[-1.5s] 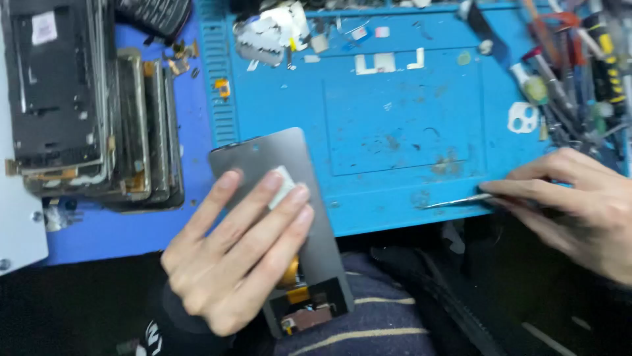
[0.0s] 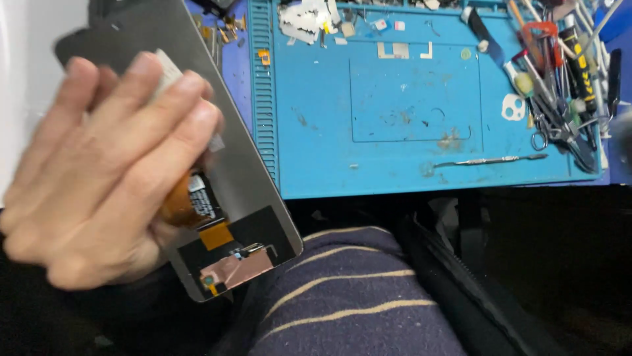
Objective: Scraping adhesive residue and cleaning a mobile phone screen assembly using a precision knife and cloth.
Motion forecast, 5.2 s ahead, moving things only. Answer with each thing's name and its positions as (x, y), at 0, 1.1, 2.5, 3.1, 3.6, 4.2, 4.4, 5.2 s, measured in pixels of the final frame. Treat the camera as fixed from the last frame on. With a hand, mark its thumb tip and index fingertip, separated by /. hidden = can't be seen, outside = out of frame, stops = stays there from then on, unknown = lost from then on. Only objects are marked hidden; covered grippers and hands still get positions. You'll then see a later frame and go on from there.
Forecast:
phone screen assembly: (180, 146) (206, 165) (208, 172) (187, 172) (186, 163) (185, 173) (194, 175) (213, 170)
metal precision knife: (491, 160) (520, 108) hidden hidden (515, 123) stops
crumpled white cloth: hidden hidden (467, 128) (446, 110) (537, 206) (538, 308) (409, 156) (495, 155)
left hand: (212, 143)/(213, 108) (208, 164)/(232, 115) (209, 180)/(230, 126) (218, 154)/(223, 121) (209, 143)/(219, 113) (209, 156)/(211, 124) (217, 154)/(220, 122) (230, 152)/(235, 122)

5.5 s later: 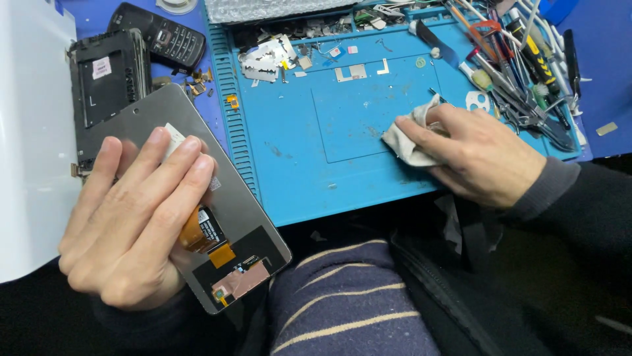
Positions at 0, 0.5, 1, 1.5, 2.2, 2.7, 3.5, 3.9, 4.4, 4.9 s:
phone screen assembly: (190, 199) (189, 197) (204, 202) (195, 204) (224, 206) (263, 205) (342, 203) (351, 204) (366, 202) (372, 199)
metal precision knife: (450, 107) (450, 107) (450, 107) (450, 107) (450, 107) (450, 107) (450, 107) (477, 112) (491, 79) (412, 85)
crumpled white cloth: (417, 136) (522, 205) (452, 146) (515, 237) (430, 130) (420, 142) (541, 77) (550, 70) (550, 70) hidden
left hand: (206, 174)/(204, 154) (202, 170)/(203, 152) (215, 177)/(213, 155) (205, 179)/(208, 155) (238, 177)/(239, 156) (269, 186)/(275, 158) (340, 193)/(348, 169) (347, 201)/(358, 173) (369, 212)/(376, 190) (383, 200)/(385, 184)
right hand: (442, 165)/(402, 121) (552, 220)/(505, 212) (468, 174)/(427, 162) (461, 154)/(429, 141) (486, 144)/(433, 132) (479, 159)/(440, 150) (514, 119)/(529, 94) (480, 145)/(490, 138) (482, 124)/(502, 103) (449, 119)/(462, 116)

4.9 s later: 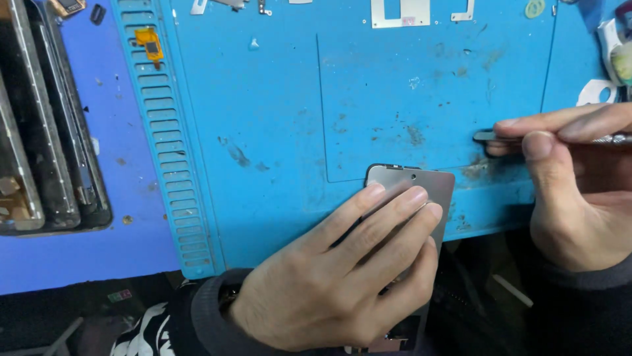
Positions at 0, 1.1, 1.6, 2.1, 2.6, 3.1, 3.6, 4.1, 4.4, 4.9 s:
phone screen assembly: (395, 262) (377, 244) (378, 245) (379, 247) (379, 248) (382, 251) (380, 256) stops
metal precision knife: (583, 138) (388, 140) (379, 143) (346, 145) (349, 155) (337, 161) (342, 177) hidden hidden hidden
left hand: (411, 270)/(420, 244) (403, 256)/(386, 249) (403, 259)/(385, 253) (403, 267)/(385, 259) (402, 271)/(383, 260) (402, 269)/(382, 262) (402, 267)/(389, 264) (400, 269)/(389, 264) (400, 270)/(389, 265) (393, 267)/(383, 264)
right hand: (537, 132)/(562, 135) (466, 148)/(479, 155) (461, 150)/(479, 154) (458, 142)/(481, 140) (447, 149)/(488, 156) (454, 147)/(489, 145) (450, 152)/(494, 142) (440, 159)/(482, 148) (444, 157)/(489, 149) (433, 179)/(451, 174)

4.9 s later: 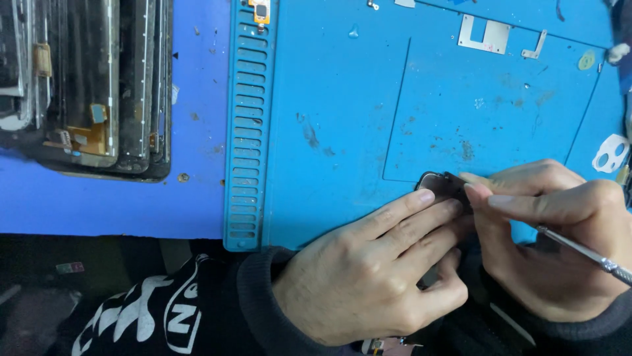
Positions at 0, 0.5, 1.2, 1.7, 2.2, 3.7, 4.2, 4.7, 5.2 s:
phone screen assembly: (425, 261) (422, 261) (422, 261) (422, 264) (425, 268) (432, 271) (434, 272) stops
metal precision knife: (543, 230) (545, 182) (511, 262) (478, 280) (592, 295) (557, 218) (586, 234) (568, 232) (618, 212)
left hand: (435, 271)/(427, 266) (440, 266)/(429, 268) (435, 276)/(430, 266) (436, 275)/(438, 263) (439, 278)/(427, 273) (453, 275)/(444, 268) (453, 273)/(446, 268) (455, 281)/(453, 267) (451, 278)/(447, 266)
right hand: (475, 194)/(501, 191) (488, 168)/(533, 174) (443, 196)/(475, 203) (440, 216)/(453, 211) (518, 223)/(526, 216) (493, 195)/(531, 193) (510, 197)/(559, 200) (486, 201)/(528, 206) (540, 183)/(573, 189)

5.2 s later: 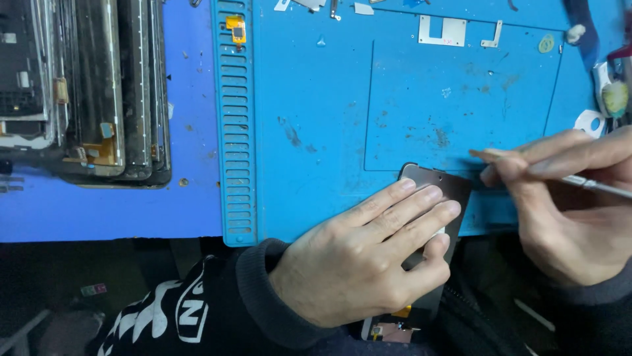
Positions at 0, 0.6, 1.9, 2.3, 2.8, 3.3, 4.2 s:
phone screen assembly: (415, 254) (417, 248) (418, 249) (416, 250) (415, 251) (415, 251) (394, 262)
metal precision knife: (573, 180) (531, 184) (537, 183) (532, 182) (534, 182) (537, 182) (571, 174)
left hand: (427, 256)/(424, 247) (435, 250)/(431, 241) (436, 250)/(431, 243) (433, 250)/(430, 244) (433, 252)/(428, 245) (431, 253)/(428, 245) (401, 266)/(417, 235)
right hand: (502, 162)/(531, 164) (472, 170)/(506, 166) (481, 172)/(514, 172) (473, 170)/(508, 172) (476, 171)/(506, 173) (474, 173)/(504, 173) (577, 175)/(570, 177)

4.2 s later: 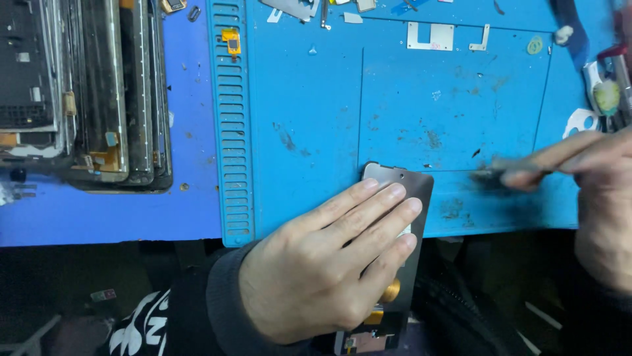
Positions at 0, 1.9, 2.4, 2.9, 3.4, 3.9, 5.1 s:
phone screen assembly: (385, 259) outside outside outside outside (327, 337) (351, 316)
metal precision knife: (563, 169) (539, 128) stops
crumpled white cloth: hidden hidden (432, 143) (559, 237) (619, 346) (618, 327) outside
left hand: (392, 263)/(407, 232) (211, 348)/(279, 294) outside/(269, 300) (237, 349)/(296, 292) (274, 331)/(327, 288) (311, 308)/(368, 271) (330, 295)/(388, 257)

